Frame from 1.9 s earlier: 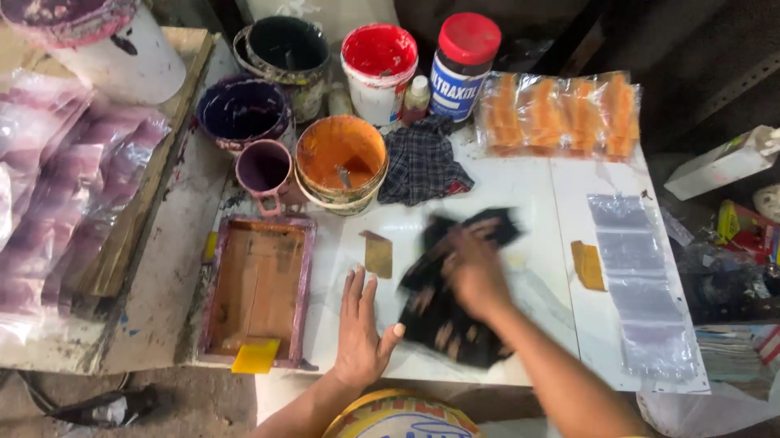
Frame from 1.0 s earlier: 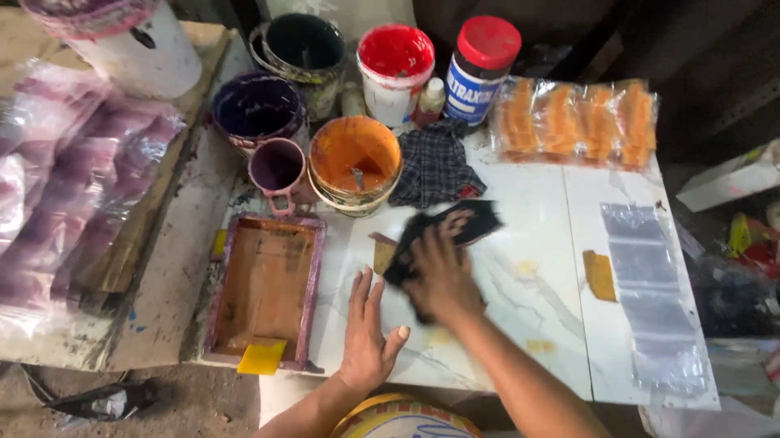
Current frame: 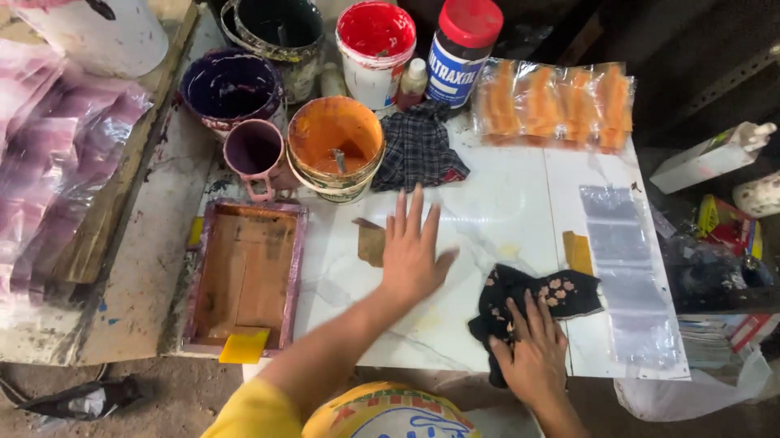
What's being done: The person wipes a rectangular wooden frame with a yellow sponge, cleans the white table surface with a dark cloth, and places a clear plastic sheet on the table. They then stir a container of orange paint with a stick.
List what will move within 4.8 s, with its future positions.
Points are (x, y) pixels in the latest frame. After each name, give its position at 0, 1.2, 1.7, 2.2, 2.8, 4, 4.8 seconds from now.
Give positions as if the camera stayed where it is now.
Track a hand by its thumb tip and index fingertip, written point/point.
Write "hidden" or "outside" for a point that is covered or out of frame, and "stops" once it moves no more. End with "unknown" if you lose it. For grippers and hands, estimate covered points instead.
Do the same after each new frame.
black floral cloth: (526, 310) (541, 327) (495, 225) (614, 275) (634, 280) (513, 317) (546, 345)
dark plaid cloth: (418, 150) (467, 261) (400, 299) (501, 257) (514, 277) (403, 287) (439, 290)
left hand: (455, 249)/(436, 205) (495, 297)/(490, 263) (431, 351)/(418, 302) (532, 309)/(527, 264) (553, 352)/(534, 294) (437, 339)/(425, 290) (473, 343)/(464, 290)
right hand: (492, 336)/(509, 299) (528, 361)/(527, 340) (460, 233)/(470, 206) (642, 283)/(643, 266) (670, 301)/(687, 288) (487, 357)/(498, 315) (569, 353)/(561, 345)

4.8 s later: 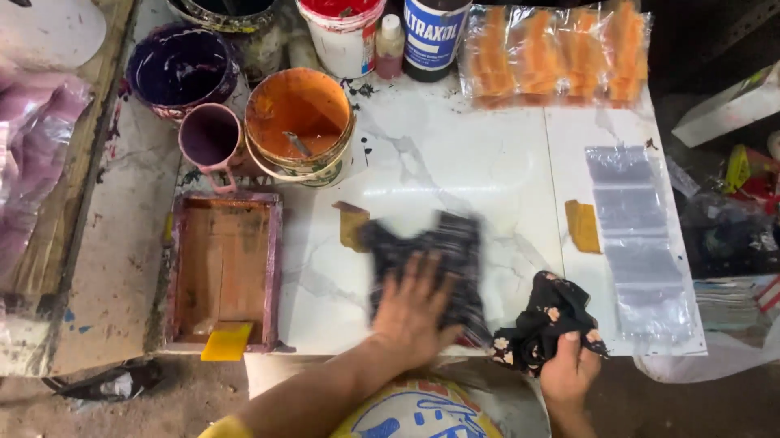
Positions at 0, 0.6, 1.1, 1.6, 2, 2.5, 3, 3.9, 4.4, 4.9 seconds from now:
black floral cloth: (548, 322) (553, 328) (554, 327) (550, 322) (518, 306) (537, 275) (519, 210) (467, 248) (493, 239) (468, 301)
dark plaid cloth: (427, 274) (516, 248) (523, 235) (431, 280) (370, 284) (450, 228) (411, 263) (487, 233) (478, 251) (467, 292)
left hand: (465, 327)/(456, 271) (538, 317)/(541, 267) (548, 291)/(550, 244) (468, 331)/(458, 277) (412, 328)/(392, 278) (489, 276)/(475, 229) (446, 315)/(434, 263) (453, 270)/(449, 230) (364, 314)/(346, 270) (350, 327)/(334, 272)
right hand: (573, 331)/(565, 322) (577, 342)/(589, 338) (576, 333)/(585, 330) (571, 340)/(586, 330) (503, 316)/(514, 315) (524, 284)/(538, 259) (508, 210)/(524, 187) (457, 269)/(466, 234) (459, 250)/(480, 216) (442, 335)/(460, 291)

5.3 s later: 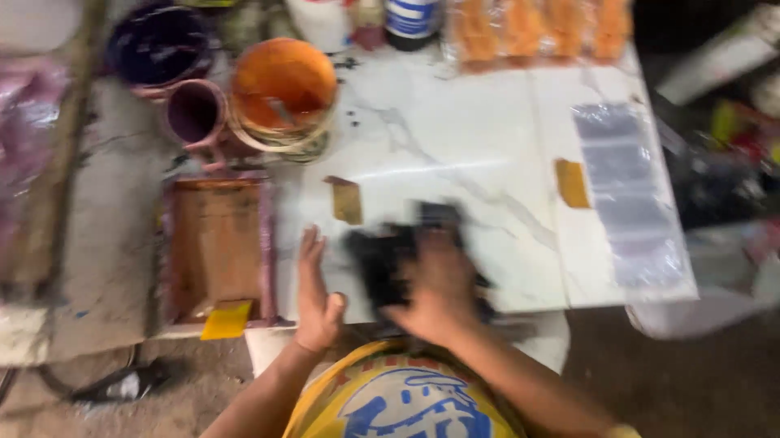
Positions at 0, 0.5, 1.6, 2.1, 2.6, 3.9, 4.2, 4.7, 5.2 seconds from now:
black floral cloth: (412, 268) (516, 259) (495, 220) (402, 169) (425, 198) (368, 74) stops
dark plaid cloth: (420, 255) (504, 272) (489, 225) (418, 156) (424, 216) (361, 111) (371, 115) stops
left hand: (343, 305)/(324, 240) (235, 355)/(231, 279) (375, 287)/(341, 234) (379, 275)/(345, 230) stops
right hand: (384, 318)/(409, 240) (488, 290)/(512, 249) (460, 247)/(463, 216) (364, 196)/(365, 165) (437, 260)/(440, 218) (356, 144)/(364, 98) (381, 196)/(392, 159) (412, 256)/(415, 219) (387, 136)/(377, 114)

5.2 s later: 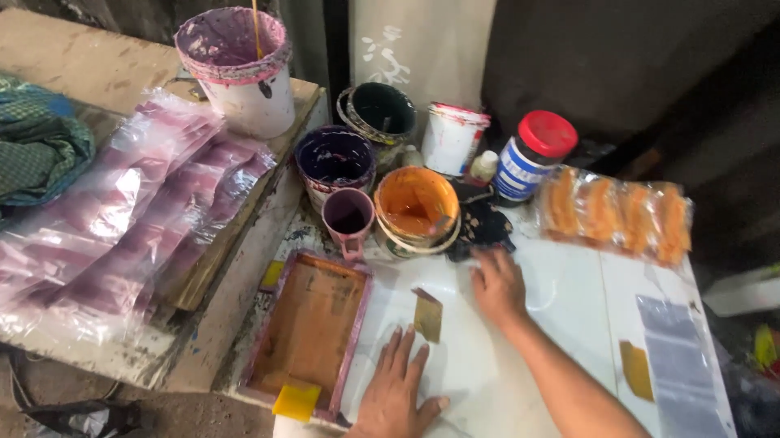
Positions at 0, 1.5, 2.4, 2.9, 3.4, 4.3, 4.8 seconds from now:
dark plaid cloth: (466, 247) (466, 247) (466, 247) (468, 255) (477, 261) stops
white tub of red paint: (452, 139) (452, 147) (453, 156) stops
left hand: (446, 400)/(425, 348) (449, 388)/(429, 347) (440, 397)/(423, 348) (440, 397)/(426, 348) (434, 395)/(424, 354) (520, 395)/(509, 341) (520, 392)/(509, 339)
right hand: (475, 270)/(473, 250) (468, 160)/(464, 162) (508, 331)/(508, 307) (490, 260)/(491, 251) (475, 343)/(478, 316) outside outside

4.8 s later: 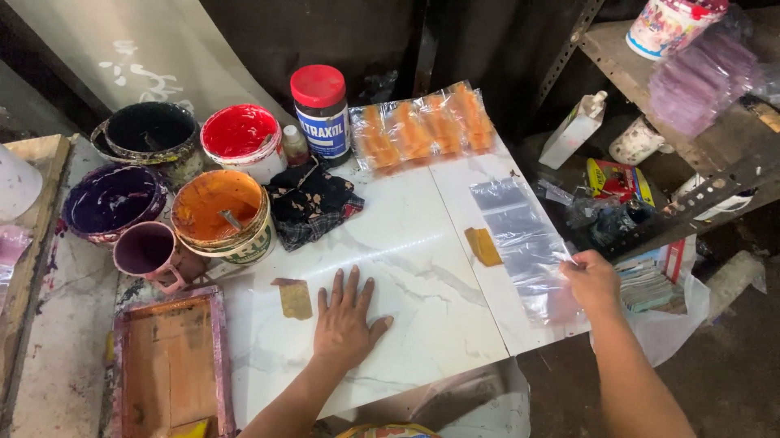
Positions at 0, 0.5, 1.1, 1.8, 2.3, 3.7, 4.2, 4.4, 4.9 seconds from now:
clear plastic sheet: (524, 249) (530, 251) (532, 252) (528, 252) (527, 254) (407, 214) (363, 233) (361, 258) (353, 265)
left hand: (389, 316)/(369, 278) (389, 316)/(368, 279) (418, 323)/(402, 287) (535, 290)/(525, 290) (522, 264)/(522, 266) (325, 177)/(330, 184) (295, 259)/(304, 259) (284, 291)/(290, 291) (277, 308)/(285, 310)
right hand: (563, 264)/(570, 263) (578, 252)/(578, 256) (578, 262)/(576, 256) (562, 253)/(561, 256) (568, 261)/(567, 252) (501, 264)/(510, 241) (503, 267)/(511, 244) (507, 265)/(519, 237) (496, 225)/(511, 191)

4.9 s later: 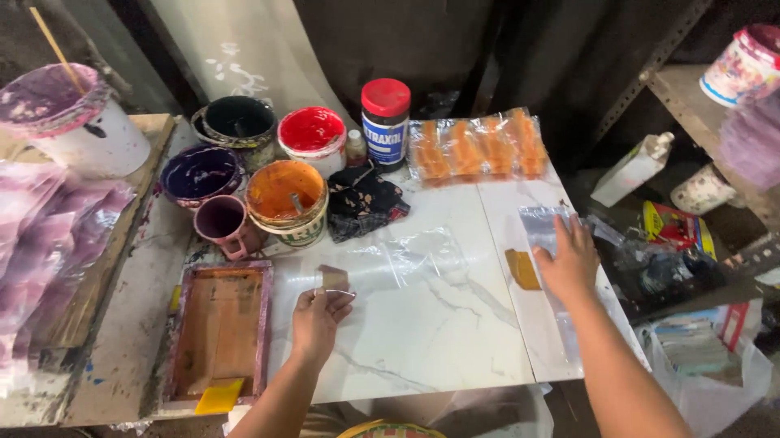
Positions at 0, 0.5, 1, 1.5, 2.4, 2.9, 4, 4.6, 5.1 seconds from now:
clear plastic sheet: (392, 262) (391, 269) (402, 299) (408, 294) (414, 296) (417, 297) (414, 291) stops
left hand: (319, 289)/(325, 293) (324, 293)/(321, 295) (328, 329)/(328, 311) (331, 314)/(322, 287) (334, 296)/(335, 295) (331, 298)/(335, 295) (340, 286)/(341, 282) (335, 279)/(340, 277) (336, 308)/(336, 307)
right hand: (538, 246)/(558, 216) (445, 295)/(455, 269) (490, 323)/(500, 299) (479, 309)/(484, 312) (488, 280)/(487, 283) (495, 278)/(491, 287) (476, 270)/(482, 278) (486, 267)/(485, 273) (487, 292)/(491, 297)

